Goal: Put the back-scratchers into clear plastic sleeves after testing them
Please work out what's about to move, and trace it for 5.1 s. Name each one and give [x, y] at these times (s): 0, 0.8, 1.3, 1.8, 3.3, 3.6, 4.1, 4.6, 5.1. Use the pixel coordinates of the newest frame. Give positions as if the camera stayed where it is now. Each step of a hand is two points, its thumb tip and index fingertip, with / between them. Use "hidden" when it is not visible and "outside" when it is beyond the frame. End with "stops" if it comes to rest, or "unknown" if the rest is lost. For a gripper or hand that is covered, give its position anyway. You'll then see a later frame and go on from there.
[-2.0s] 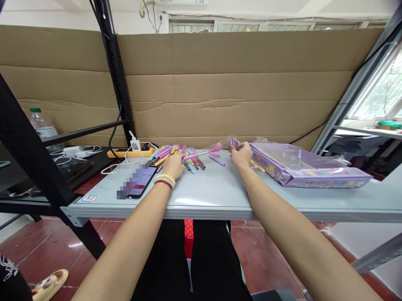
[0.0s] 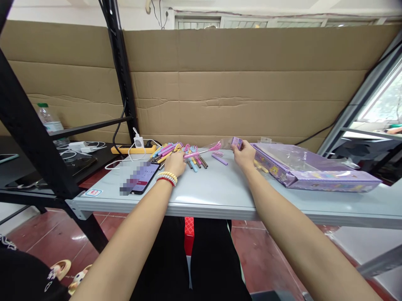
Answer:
clear plastic sleeve with purple header: [225, 144] [225, 144] [223, 145] [221, 144] [224, 145] [223, 144] [217, 147] [224, 147] [225, 146]
right hand: [232, 145]/[235, 145] [228, 146]/[237, 147] [224, 148]/[235, 148] [231, 148]/[229, 147] [241, 143]/[243, 145] [237, 142]/[241, 145] [223, 153]/[228, 156] [233, 154]/[234, 149] [234, 146]/[234, 150]

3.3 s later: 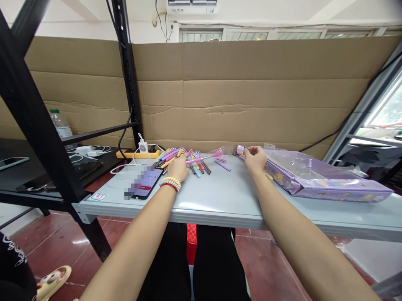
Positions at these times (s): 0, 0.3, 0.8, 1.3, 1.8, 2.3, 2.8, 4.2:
right hand: [245, 149]/[247, 151] [240, 149]/[244, 151] [226, 159]/[232, 162] [237, 160]/[237, 155] [238, 152]/[237, 156] [239, 155]/[240, 155] [238, 153]/[242, 155] [242, 153]/[247, 152]

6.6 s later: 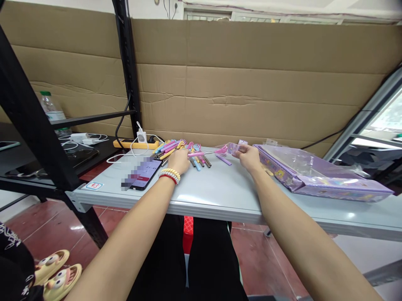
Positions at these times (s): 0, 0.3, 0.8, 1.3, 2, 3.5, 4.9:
pink back-scratcher with pink handle: [207, 153] [207, 153] [212, 153] [209, 138] [210, 140] [211, 137] [217, 139]
clear plastic sleeve with purple header: [224, 150] [223, 149] [222, 153] [213, 132] [212, 131] [209, 127] [214, 131]
left hand: [186, 159]/[190, 155] [186, 159]/[189, 155] [189, 159]/[195, 156] [195, 158]/[199, 158] [209, 166]/[204, 164] [208, 160]/[202, 160] [209, 161]/[209, 163]
right hand: [232, 152]/[233, 148] [237, 145]/[232, 145] [234, 150]/[235, 149] [228, 145]/[230, 146] [205, 164]/[209, 165] [205, 161]/[210, 163] [200, 165]/[210, 166]

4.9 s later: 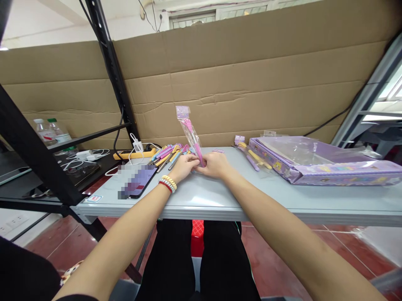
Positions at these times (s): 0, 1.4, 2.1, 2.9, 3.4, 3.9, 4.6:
pink back-scratcher with pink handle: [195, 142] [252, 150] [253, 149] [248, 153] stops
clear plastic sleeve with purple header: [191, 135] [250, 146] [251, 147] [246, 152] stops
pink back-scratcher with telescopic metal shaft: hidden hidden hidden [183, 156] [183, 156] [194, 153] [214, 148]
left hand: [200, 162]/[201, 164] [186, 163]/[189, 165] [185, 165]/[187, 168] [176, 164]/[174, 162] [181, 164]/[175, 163] unknown
right hand: [193, 167]/[204, 167] [253, 157]/[255, 159] [254, 155]/[261, 159] [249, 158]/[248, 156] [243, 161]/[243, 162] [216, 152]/[216, 153] [204, 148]/[209, 156]

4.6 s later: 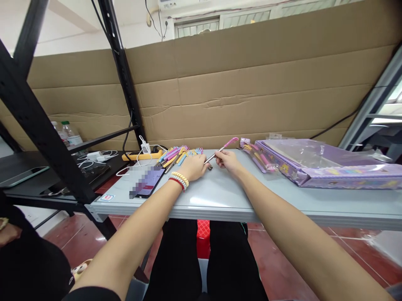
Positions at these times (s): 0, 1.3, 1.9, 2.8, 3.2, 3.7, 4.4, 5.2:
pink back-scratcher with telescopic metal shaft: [221, 150] [221, 151] [222, 152] [226, 149] [230, 147] [225, 150] [212, 172] [204, 161]
left hand: [209, 164]/[205, 163] [207, 165]/[203, 167] [207, 163]/[206, 167] [209, 165]/[201, 169] [199, 161]/[198, 164] [184, 159]/[185, 159] [197, 149]/[197, 157] [186, 150]/[184, 153]
right hand: [212, 150]/[216, 157] [212, 154]/[215, 154] [210, 158]/[213, 157] [217, 149]/[221, 154] [222, 147]/[225, 150] [217, 149]/[221, 154] [208, 177]/[205, 172] [208, 164]/[209, 167]

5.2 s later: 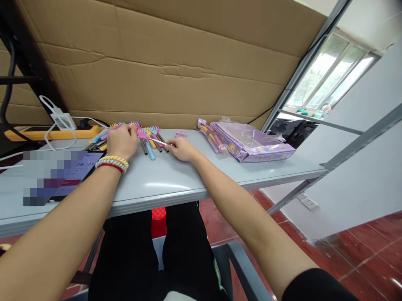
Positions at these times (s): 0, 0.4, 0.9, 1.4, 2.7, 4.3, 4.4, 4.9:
pink back-scratcher with telescopic metal shaft: [160, 143] [166, 138] [168, 136] [162, 144] [194, 126] hidden [182, 119] [189, 122]
left hand: [135, 128]/[133, 133] [143, 131]/[141, 135] [144, 123]/[145, 123] [116, 116]/[121, 118] [118, 111]/[127, 115] [154, 144]/[155, 144] [158, 142]/[156, 142] [151, 144]/[151, 138]
right hand: [165, 146]/[165, 150] [174, 140]/[172, 142] [174, 141]/[173, 144] [170, 154]/[180, 160] [240, 122]/[245, 138] unknown

